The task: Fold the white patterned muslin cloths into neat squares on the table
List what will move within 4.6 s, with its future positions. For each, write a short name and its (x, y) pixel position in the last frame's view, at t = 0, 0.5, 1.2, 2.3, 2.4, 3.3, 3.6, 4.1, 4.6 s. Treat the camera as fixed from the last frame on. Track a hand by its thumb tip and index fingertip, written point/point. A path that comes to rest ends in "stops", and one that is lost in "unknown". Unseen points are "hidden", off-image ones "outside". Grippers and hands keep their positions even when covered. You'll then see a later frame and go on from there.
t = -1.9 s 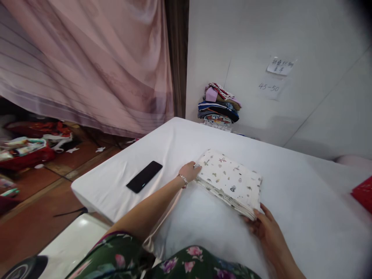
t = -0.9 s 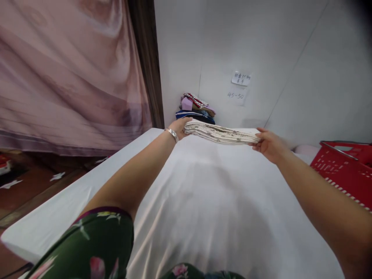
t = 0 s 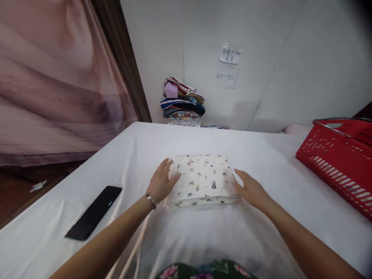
left hand: (179, 174)/(174, 161) (187, 175)/(181, 163) (226, 156)/(219, 155) (222, 151)/(221, 154) (222, 151)/(221, 154) unknown
right hand: (234, 182)/(232, 170) (207, 170)/(211, 159) (227, 159)/(225, 158) (225, 157)/(226, 160) (225, 158)/(225, 160) (226, 159)/(225, 157) (224, 156)/(220, 151) stops

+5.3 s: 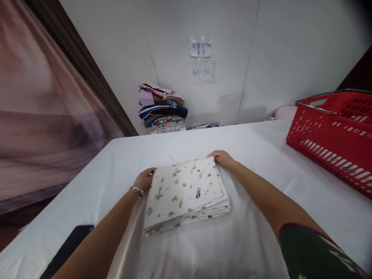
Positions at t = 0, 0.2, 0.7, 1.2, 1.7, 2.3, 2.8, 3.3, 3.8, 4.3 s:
left hand: (158, 174)/(158, 171) (155, 170)/(154, 166) (204, 201)/(204, 182) (203, 197)/(202, 182) (177, 184)/(171, 171) (158, 233)/(162, 220) (157, 228)/(162, 218) (155, 230)/(162, 219) (154, 230)/(160, 220) (154, 229)/(160, 216)
right hand: (214, 158)/(208, 157) (214, 158)/(208, 157) (209, 152)/(205, 146) (196, 170)/(202, 158) (199, 184)/(204, 168) (225, 205)/(217, 198) (226, 206)/(219, 201) (230, 212)/(222, 209) (235, 209)/(223, 204) (232, 208)/(223, 204)

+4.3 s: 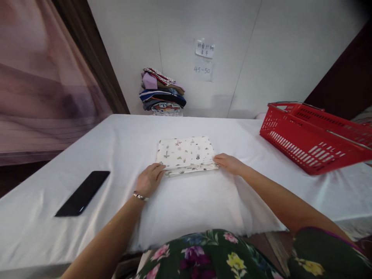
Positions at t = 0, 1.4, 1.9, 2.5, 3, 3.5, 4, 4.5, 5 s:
left hand: (163, 171)/(166, 166) (166, 176)/(166, 167) (162, 178)/(163, 168) (161, 173)/(163, 168) (161, 168)/(162, 166) (162, 172)/(164, 171) (162, 167)/(162, 171) (173, 170)/(172, 161) (172, 170)/(171, 161)
right hand: (219, 164)/(212, 163) (217, 170)/(212, 165) (217, 168)/(212, 165) (219, 164)/(214, 161) (218, 158)/(215, 155) (218, 166)/(214, 163) (216, 168)/(213, 165) (211, 162)/(210, 163) (196, 151)/(203, 144)

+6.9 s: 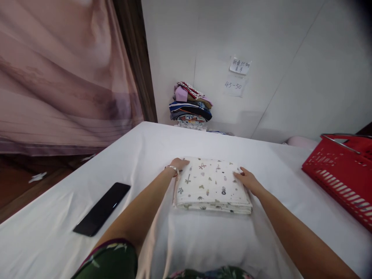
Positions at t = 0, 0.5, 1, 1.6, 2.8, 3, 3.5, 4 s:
white patterned muslin cloth: (212, 184) (202, 169) stops
left hand: (189, 162)/(185, 162) (179, 153)/(173, 151) (176, 176)/(175, 170) (188, 183)/(188, 183) (193, 187)/(193, 183) (192, 187)/(194, 183) (192, 188)/(195, 181) (189, 187)/(193, 177)
right hand: (235, 172)/(239, 167) (223, 160)/(230, 152) (231, 174)/(228, 169) (227, 180)/(223, 179) (227, 189)/(222, 182) (228, 187)/(222, 182) (228, 185)/(223, 180) (229, 182)/(222, 177)

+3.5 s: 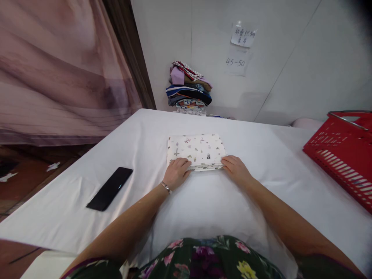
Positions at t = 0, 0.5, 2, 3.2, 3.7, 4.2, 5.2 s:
left hand: (190, 170)/(192, 164) (186, 169)/(191, 160) (199, 166)/(200, 164) (202, 173)/(204, 167) (192, 174)/(196, 166) (177, 177)/(182, 166) (175, 151)/(168, 148)
right hand: (225, 166)/(220, 163) (226, 164)/(219, 160) (220, 164)/(214, 161) (216, 172)/(211, 166) (217, 172)/(212, 166) (218, 173)/(211, 166) (219, 151)/(223, 145)

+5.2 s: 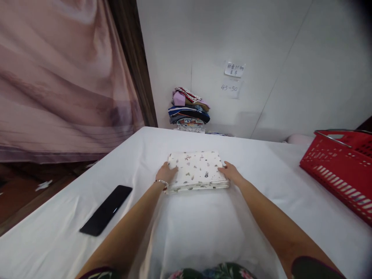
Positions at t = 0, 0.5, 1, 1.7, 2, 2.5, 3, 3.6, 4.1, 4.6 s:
white patterned muslin cloth: (197, 170) (185, 174) (189, 173) stops
left hand: (176, 168)/(169, 164) (164, 164)/(158, 158) (206, 198)/(204, 193) (207, 201)/(204, 198) (204, 196)/(203, 199) (204, 201)/(203, 202) (202, 197)/(203, 194) (201, 199)/(203, 198) (203, 204)/(205, 199) (201, 204)/(204, 201)
right hand: (219, 168)/(223, 161) (212, 186)/(217, 177) (210, 195)/(212, 198) (208, 198)/(208, 199) (209, 196)/(210, 197) (207, 199)/(209, 203) (210, 196)/(210, 200) (205, 199)/(209, 204) stops

